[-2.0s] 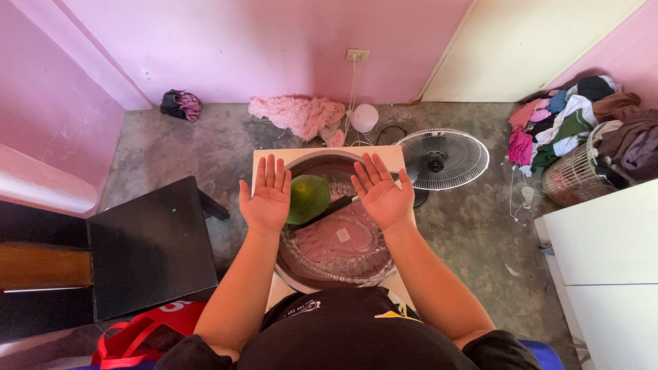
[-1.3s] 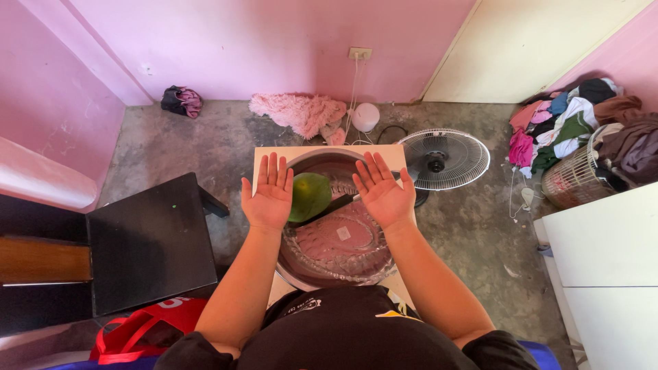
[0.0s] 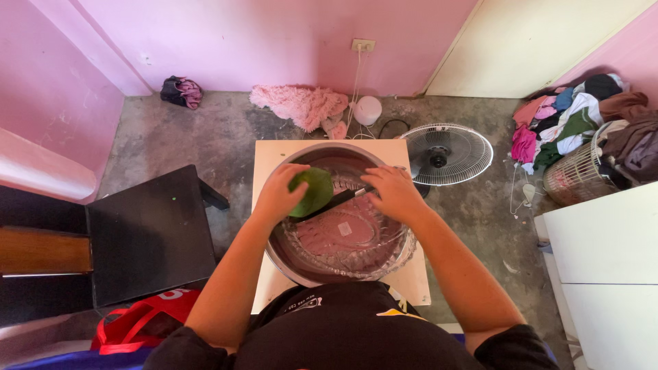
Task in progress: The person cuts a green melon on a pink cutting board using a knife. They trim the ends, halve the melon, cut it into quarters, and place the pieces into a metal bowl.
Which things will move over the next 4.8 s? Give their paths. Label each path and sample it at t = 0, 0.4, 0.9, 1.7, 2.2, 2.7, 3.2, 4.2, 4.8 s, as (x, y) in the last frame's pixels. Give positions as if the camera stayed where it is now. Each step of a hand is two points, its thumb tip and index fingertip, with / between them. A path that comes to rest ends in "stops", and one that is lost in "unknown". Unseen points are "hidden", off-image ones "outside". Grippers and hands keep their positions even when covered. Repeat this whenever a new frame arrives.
green melon: (307, 192) (308, 188) (270, 165) (273, 189) (273, 194) (266, 195) (285, 204) (319, 236) hidden
kitchen knife: (339, 198) (344, 200) (369, 170) (367, 181) (376, 185) stops
clear glass platter: (344, 231) (344, 231) (344, 231) (344, 231) (346, 232) (355, 229) (387, 185) (343, 199) (268, 203)
left hand: (303, 188)/(304, 169) (323, 208)/(310, 162) (275, 161)/(247, 142) (252, 178)/(255, 170) (257, 182)/(256, 177) (245, 184)/(247, 177) (272, 187)/(262, 184) (303, 201)/(312, 194) (223, 229)/(216, 209)
right hand: (370, 197)/(364, 178) (374, 195)/(367, 186) (410, 174)/(408, 165) (392, 189)/(391, 174) (407, 241)/(405, 235) (414, 246)/(410, 235) (446, 245)/(444, 222) (413, 247)/(405, 222) (343, 227)/(332, 210)

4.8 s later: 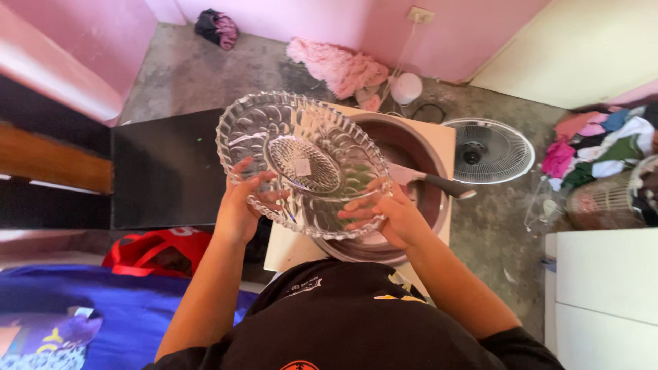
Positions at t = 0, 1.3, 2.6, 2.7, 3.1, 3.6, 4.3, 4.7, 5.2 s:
green melon: hidden (346, 177) (346, 177) (346, 177) (346, 177) (346, 177) (323, 195) (320, 192) (267, 209)
kitchen knife: (416, 177) (416, 177) (416, 177) (416, 177) (416, 177) (396, 177) (368, 177) (360, 137) (333, 149)
clear glass platter: (302, 164) (80, 137) (93, 133) (85, 128) (155, 178) stops
left hand: (254, 180)/(249, 159) (159, 203)/(145, 197) (159, 205)/(156, 207) (158, 205)/(156, 207) (153, 220)/(151, 219) (179, 202)/(179, 192) (347, 214)/(321, 159) (339, 204)/(307, 157) (241, 211)/(263, 180)
right hand: (376, 206)/(369, 187) (198, 157)/(206, 150) (199, 165)/(215, 163) (193, 157)/(208, 156) (182, 117)/(190, 120) (232, 146)/(224, 141) (403, 193)/(408, 183) (382, 179)/(388, 171) (362, 185)/(364, 169)

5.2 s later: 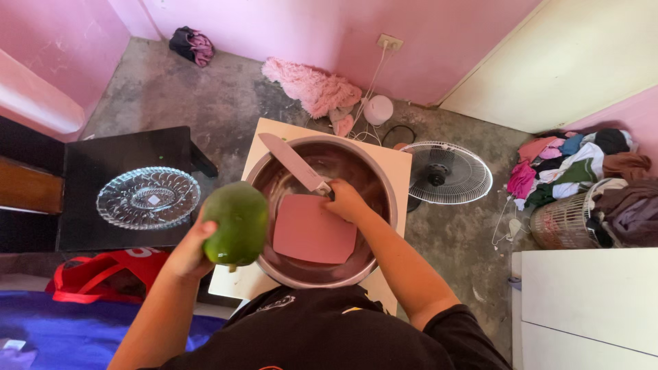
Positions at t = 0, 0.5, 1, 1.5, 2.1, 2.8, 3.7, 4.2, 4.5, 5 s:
green melon: (235, 224) (226, 240) (266, 195) (272, 169) (251, 192) (219, 199) (357, 230) (348, 221) (351, 237) (351, 237)
kitchen knife: (301, 170) (401, 176) (456, 168) (443, 141) (426, 130) (436, 147) (407, 201) (388, 190) (371, 175) (308, 142)
large metal bowl: (321, 211) (321, 211) (321, 211) (328, 161) (294, 152) (222, 159) (222, 159) (222, 159) (222, 159) (224, 183)
pink cutting board: (315, 228) (355, 199) (387, 196) (382, 171) (364, 155) (376, 182) (344, 241) (348, 245) stops
left hand: (210, 225)/(232, 197) (190, 235)/(229, 220) (238, 184)/(266, 179) (245, 158)/(269, 152) (220, 185)/(250, 177) (196, 197)/(199, 174) (350, 262)/(368, 215) (346, 243)/(349, 203) (207, 190)/(152, 171) (231, 218)/(218, 203)
right hand: (325, 203)/(327, 188) (382, 185)/(388, 188) (412, 192)/(419, 197) (408, 166)/(413, 171) (388, 153)/(389, 158) (403, 179)/(408, 183) (387, 244)/(389, 232) (368, 232)/(372, 217) (367, 213)/(372, 212) (313, 188)/(310, 180)

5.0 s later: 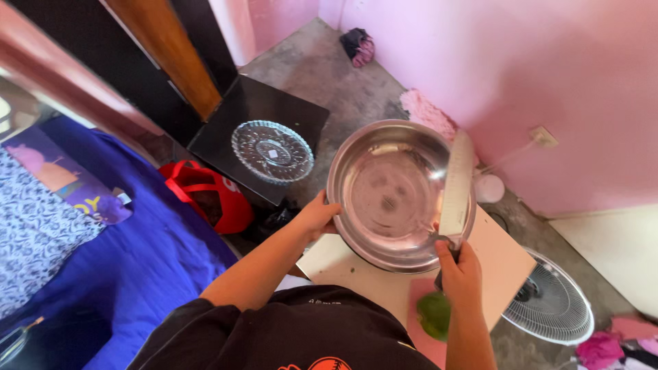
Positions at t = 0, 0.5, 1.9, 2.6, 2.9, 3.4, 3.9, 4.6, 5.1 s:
green melon: (436, 316) (436, 316) (436, 316) (436, 316) (421, 278) (417, 264) (420, 262) (408, 249) (411, 247)
kitchen knife: (455, 197) (418, 179) (507, 295) (470, 338) (474, 281) (442, 194) (461, 270) (442, 259) (437, 251)
large metal bowl: (399, 195) (266, 127) (262, 107) (280, 126) stops
pink cutting board: (427, 321) (427, 321) (427, 321) (424, 317) (418, 285) (415, 260) (409, 255) stops
left hand: (339, 209)/(333, 188) (255, 174)/(257, 175) (237, 152)/(222, 146) (400, 285)/(420, 282) (373, 272)/(395, 259) (378, 260)/(422, 259) (385, 276)/(428, 251) (386, 270)/(409, 226) (398, 265)/(412, 228)
right hand: (441, 241)/(440, 232) (405, 220)/(403, 212) (462, 318)/(467, 328) (434, 357)/(437, 355) (449, 309)/(450, 302) (439, 234)/(435, 222) (438, 301)/(438, 289) (431, 300)/(455, 280) (429, 297)/(442, 273)

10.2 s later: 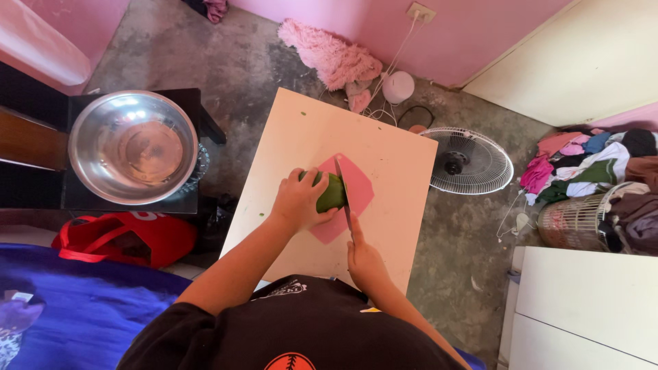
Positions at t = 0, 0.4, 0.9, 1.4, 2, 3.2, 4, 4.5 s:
green melon: (323, 192) (322, 193) (302, 196) (312, 198) (326, 218) (327, 211) stops
kitchen knife: (344, 197) (343, 198) (378, 200) (365, 200) (364, 200) (349, 195) (347, 196) (349, 212)
left hand: (331, 215)/(325, 180) (330, 212)/(322, 174) (304, 224)/(292, 174) (313, 225)/(307, 180) (335, 242)/(329, 206) (331, 233)/(334, 199) stops
right hand: (350, 245)/(356, 214) (346, 237)/(353, 208) (380, 243)/(379, 234) (375, 245)/(375, 232) (372, 242)/(374, 229) (360, 241)/(366, 205) (358, 239)/(362, 203) (362, 253)/(367, 215)

